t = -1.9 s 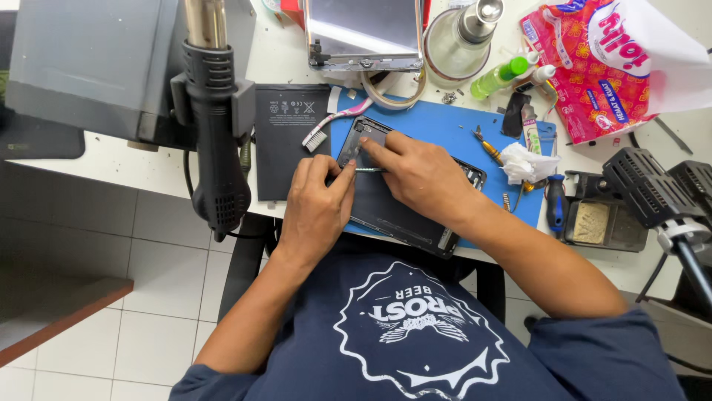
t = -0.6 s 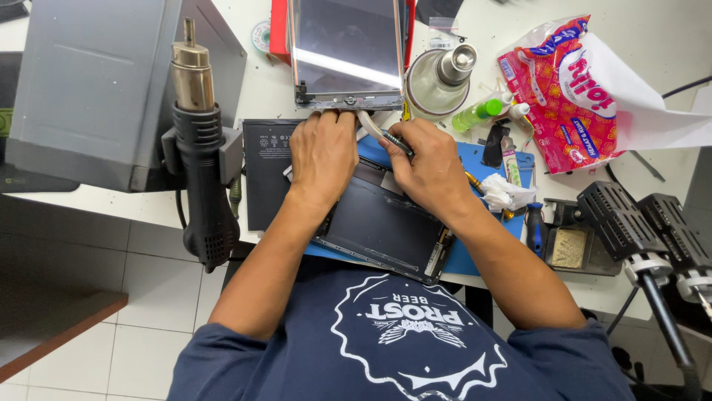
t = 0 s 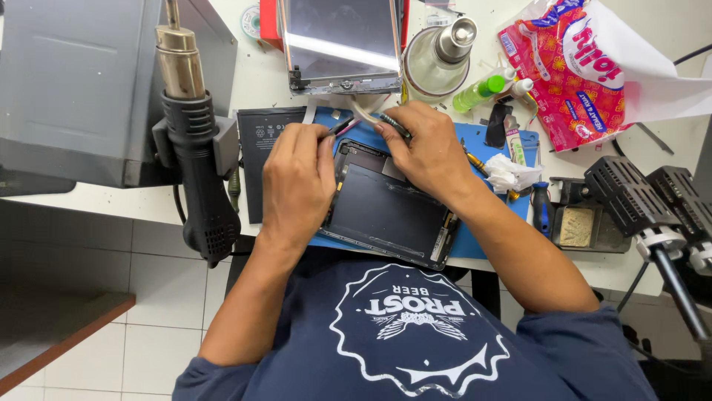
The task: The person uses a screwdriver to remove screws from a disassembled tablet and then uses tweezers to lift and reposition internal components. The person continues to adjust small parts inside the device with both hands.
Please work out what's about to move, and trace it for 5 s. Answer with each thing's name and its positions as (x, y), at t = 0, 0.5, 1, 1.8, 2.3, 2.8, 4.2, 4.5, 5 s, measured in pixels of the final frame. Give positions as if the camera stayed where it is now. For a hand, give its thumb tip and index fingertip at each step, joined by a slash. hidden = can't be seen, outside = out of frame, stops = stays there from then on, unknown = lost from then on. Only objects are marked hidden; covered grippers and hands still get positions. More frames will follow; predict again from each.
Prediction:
dark green perforated tweezers: (394, 126) (489, 156) (500, 196) (501, 195) (504, 194) stops
small black and silver strip component: (343, 127) (436, 178) hidden hidden hidden hidden hidden hidden hidden
left hand: (327, 135)/(329, 137) (423, 187)/(421, 185) (443, 206)/(450, 196) (450, 206)/(457, 190) (443, 212)/(455, 185) (445, 219)/(453, 190) (439, 211)/(446, 204) (442, 211)/(447, 205) (434, 211)/(450, 202)
right hand: (380, 123)/(381, 118) (466, 145)/(458, 141) (490, 185)/(477, 195) (490, 186)/(480, 172) (495, 183)/(480, 170) (493, 185)/(478, 172) (491, 186)/(475, 176) stops

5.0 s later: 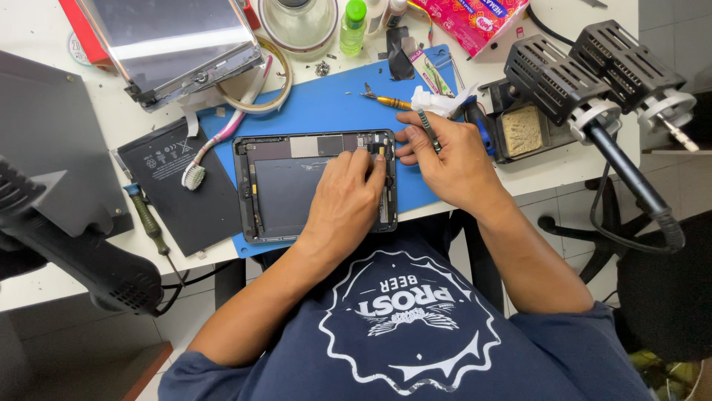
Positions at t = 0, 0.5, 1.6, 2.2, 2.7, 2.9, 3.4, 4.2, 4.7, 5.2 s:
left hand: (370, 174)/(383, 159) (372, 170)/(376, 164) (379, 170)/(381, 140) (380, 168)/(379, 142) (381, 166)/(380, 140) (382, 167)/(379, 142) (381, 167)/(374, 149) stops

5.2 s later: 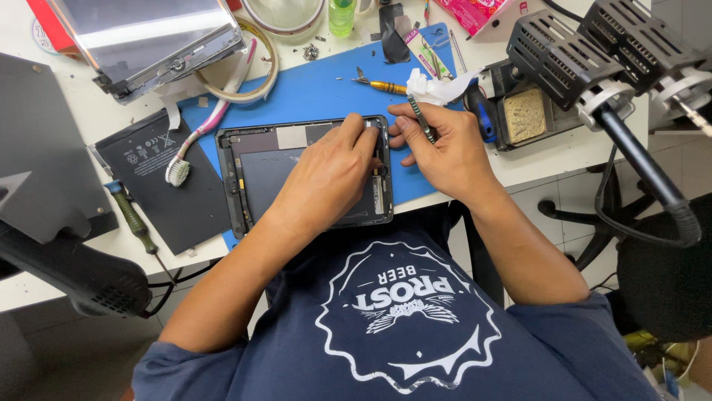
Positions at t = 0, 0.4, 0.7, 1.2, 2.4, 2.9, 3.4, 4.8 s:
opened tablet chassis: (305, 176) (305, 176) (305, 177) (305, 177) (304, 176) (303, 175) (292, 175) (347, 187)
dark green perforated tweezers: (422, 119) (421, 119) (422, 119) (422, 119) (426, 118) (425, 119) (421, 129) (384, 106)
left hand: (377, 162)/(367, 143) (376, 161)/(366, 145) (376, 160)/(369, 142) (377, 160)/(371, 141) (373, 157)/(377, 134) (378, 157)/(375, 140) (357, 148)/(365, 132) (319, 129)/(313, 113)
right hand: (401, 118)/(389, 114) (401, 118)/(389, 114) (401, 118)/(389, 114) (402, 118)/(390, 114) (404, 119)/(393, 113) (401, 122)/(390, 116) (398, 129)/(387, 117) (370, 112)/(364, 100)

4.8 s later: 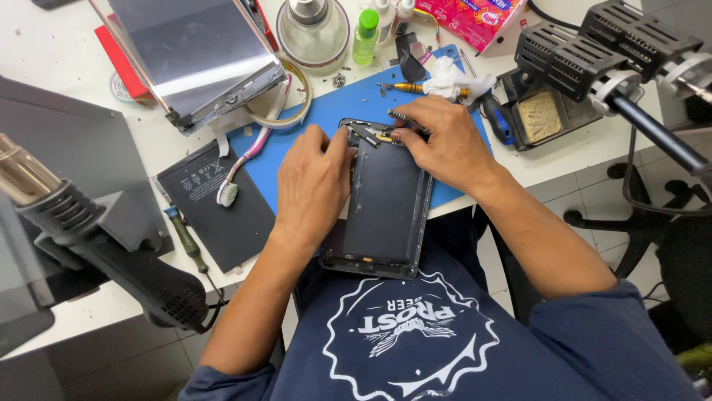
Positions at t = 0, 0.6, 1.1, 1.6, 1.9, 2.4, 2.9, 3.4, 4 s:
dark green perforated tweezers: (407, 121) (409, 121) (408, 120) (402, 127) (399, 127) (397, 126) (402, 126) (401, 124) (385, 128)
left hand: (350, 147)/(344, 133) (362, 129)/(358, 137) (355, 131)/(359, 140) (363, 132)/(362, 138) (365, 134)/(362, 137) (366, 133)/(361, 135) (368, 129)/(346, 142) (361, 130)/(352, 135) (360, 141)/(358, 133)
right hand: (395, 128)/(389, 118) (395, 132)/(392, 113) (394, 134)/(391, 115) (394, 131)/(388, 123) (396, 133)/(389, 128) (394, 134)/(385, 128) (394, 132)/(390, 130) (392, 132)/(387, 128) (376, 131)/(380, 124)

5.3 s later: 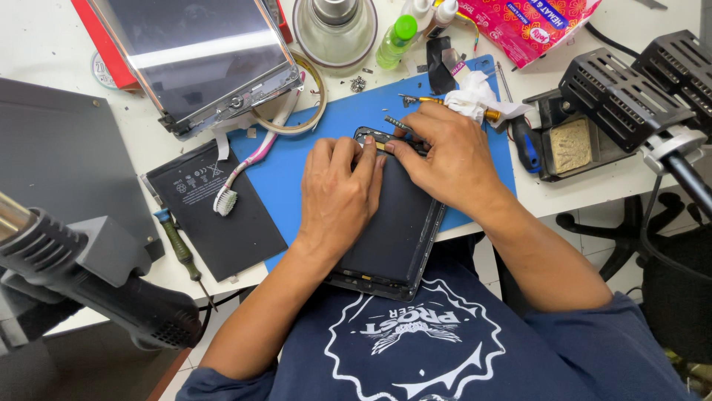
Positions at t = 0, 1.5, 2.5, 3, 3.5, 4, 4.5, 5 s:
opened tablet chassis: (385, 213) (384, 214) (384, 215) (383, 215) (364, 203) (363, 192) stops
dark green perforated tweezers: (405, 128) (408, 134) (416, 138) (430, 126) (421, 140) (449, 160) (443, 148) (438, 140)
small black and silver strip component: (377, 138) (392, 147) (423, 178) (428, 219) stops
left hand: (378, 154)/(374, 141) (379, 156)/(377, 143) (383, 158)/(378, 144) (446, 250)/(401, 180) (415, 237)/(402, 180) (390, 255)/(423, 219) (384, 253)/(423, 217) (407, 218)/(416, 187)
right hand: (392, 144)/(398, 137) (396, 144)/(400, 139) (416, 136)/(404, 134) (417, 128)/(409, 124) (414, 147)/(409, 137) (438, 171)/(439, 137) (426, 151)/(434, 136) (442, 148)/(437, 134)

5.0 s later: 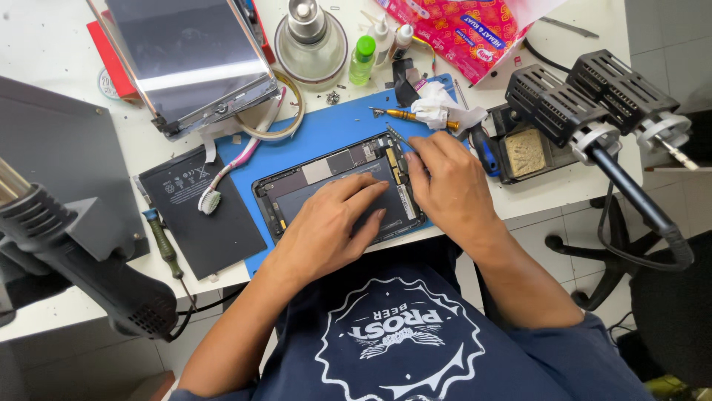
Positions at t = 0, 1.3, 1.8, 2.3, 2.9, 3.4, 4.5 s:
dark green perforated tweezers: (400, 140) (451, 174) stops
crumpled white tissue: (438, 107) (458, 99) (426, 106) (438, 86) stops
thin silver metal tool: hidden hidden (488, 107) (494, 103) (475, 100) (456, 104) (398, 147)
left hand: (379, 216)/(387, 187) (422, 120)/(430, 92) (410, 113)/(424, 84) (426, 116)/(448, 83) (431, 135)/(422, 139) (396, 134)/(386, 138) (372, 146)/(366, 152)
right hand: (410, 153)/(406, 141) (466, 138)/(465, 132) (507, 128)/(511, 118) (503, 130)/(507, 121) (482, 120)/(485, 112) (460, 119)/(462, 113) (403, 152)/(401, 146)

